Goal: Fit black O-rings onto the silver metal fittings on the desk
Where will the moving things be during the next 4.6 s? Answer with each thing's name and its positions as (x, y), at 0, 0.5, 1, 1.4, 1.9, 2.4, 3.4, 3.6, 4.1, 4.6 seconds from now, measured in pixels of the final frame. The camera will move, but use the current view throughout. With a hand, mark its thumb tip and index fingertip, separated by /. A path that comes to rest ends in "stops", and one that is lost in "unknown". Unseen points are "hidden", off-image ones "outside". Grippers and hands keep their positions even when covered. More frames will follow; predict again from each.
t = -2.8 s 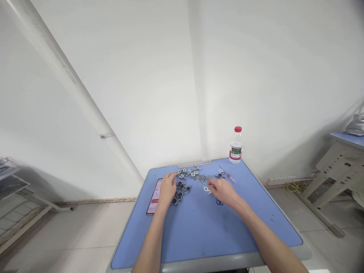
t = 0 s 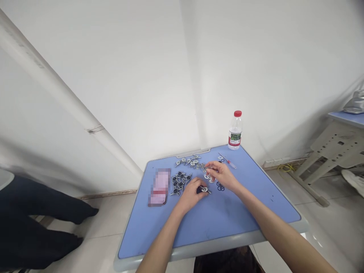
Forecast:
right hand: (207, 170)/(206, 168) (208, 174)/(201, 172) (207, 175)/(201, 173) (205, 178)/(201, 177) (205, 176)/(199, 176) (204, 176)/(200, 178) (204, 176)/(197, 170) (206, 175)/(199, 165) (207, 175)/(200, 169) (207, 175)/(198, 169)

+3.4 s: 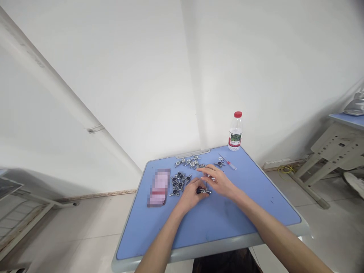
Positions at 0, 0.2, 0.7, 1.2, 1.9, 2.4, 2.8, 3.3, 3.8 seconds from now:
right hand: (204, 177)/(197, 171) (206, 176)/(199, 165) (206, 176)/(199, 170) (207, 176)/(198, 170) (205, 177)/(198, 170) (209, 177)/(205, 176) (208, 187)/(208, 190) (208, 185)/(208, 187) (210, 183)/(209, 186)

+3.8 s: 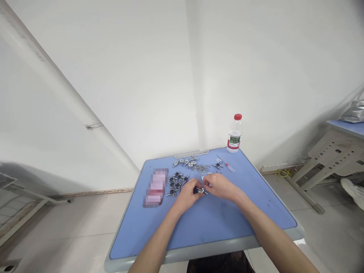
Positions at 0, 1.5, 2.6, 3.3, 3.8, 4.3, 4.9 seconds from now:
right hand: (208, 184)/(206, 187) (201, 177)/(201, 182) (198, 183)/(197, 185) (199, 181)/(192, 177) (199, 180)/(192, 175) (201, 179)/(193, 170) (200, 181)/(192, 173)

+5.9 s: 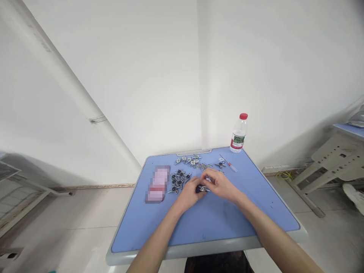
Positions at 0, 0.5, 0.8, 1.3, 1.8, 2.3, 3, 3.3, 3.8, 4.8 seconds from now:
left hand: (204, 192)/(206, 188) (202, 192)/(203, 191) (202, 191)/(203, 190) (204, 192)/(205, 189) (204, 192)/(207, 190) (202, 188)/(205, 186) (181, 171)/(179, 167) (188, 178)/(191, 174) (199, 184)/(205, 176) (199, 190)/(205, 188)
right hand: (206, 180)/(201, 180) (206, 188)/(204, 192) (206, 188)/(202, 190) (218, 172)/(217, 173) (223, 170)/(222, 171) (218, 170)/(216, 172) (215, 177)/(212, 180) (212, 177)/(210, 180) (204, 179)/(204, 183) (215, 172)/(214, 174)

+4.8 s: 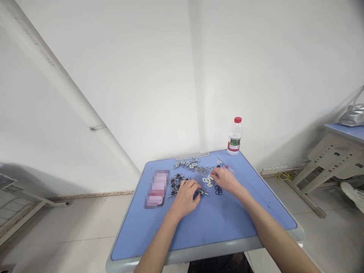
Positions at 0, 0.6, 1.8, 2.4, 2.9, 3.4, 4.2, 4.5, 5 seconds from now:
small shiny metal piece: hidden (203, 183) (198, 189) (199, 189) (197, 186) (190, 181) (184, 179) (179, 177) (187, 178)
left hand: (198, 194)/(203, 191) (198, 187)/(201, 189) (199, 187)/(199, 181) (200, 187)/(199, 184) (197, 183)/(197, 182) (189, 179)/(188, 177) (184, 176)/(183, 174) (177, 175)/(175, 171) (187, 178)/(187, 179)
right hand: (213, 175)/(212, 177) (204, 184)/(204, 189) (201, 183)/(198, 181) (203, 185)/(200, 183) (205, 188)/(199, 185) (217, 178)/(213, 180) (219, 179)/(217, 182) (217, 176)/(215, 179) (214, 174)/(214, 178)

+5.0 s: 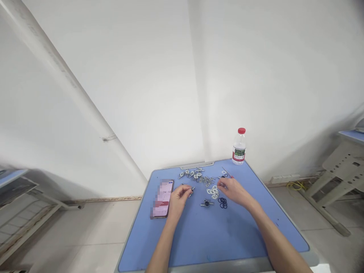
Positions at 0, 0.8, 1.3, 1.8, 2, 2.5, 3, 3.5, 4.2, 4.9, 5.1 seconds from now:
silver metal fitting with side pins: (207, 204) (207, 204) (207, 204) (206, 205) (203, 202) (193, 204) hidden hidden hidden hidden hidden
left hand: (193, 190)/(192, 190) (200, 195)/(204, 192) (201, 200)/(205, 197) (209, 209)/(210, 205) (204, 206)/(206, 201) (194, 206)/(195, 205) (191, 200)/(200, 194) (191, 198)/(197, 191) (194, 186)/(200, 182) (202, 185)/(208, 177) (200, 182)/(205, 175)
right hand: (219, 186)/(219, 190) (223, 181)/(220, 183) (221, 179)/(219, 180) (221, 179)/(219, 181) (221, 179)/(219, 181) (222, 180)/(220, 181) (220, 181)/(218, 183) (220, 180)/(218, 183) (228, 170)/(232, 179) (228, 173)/(229, 177) (230, 178)/(227, 177)

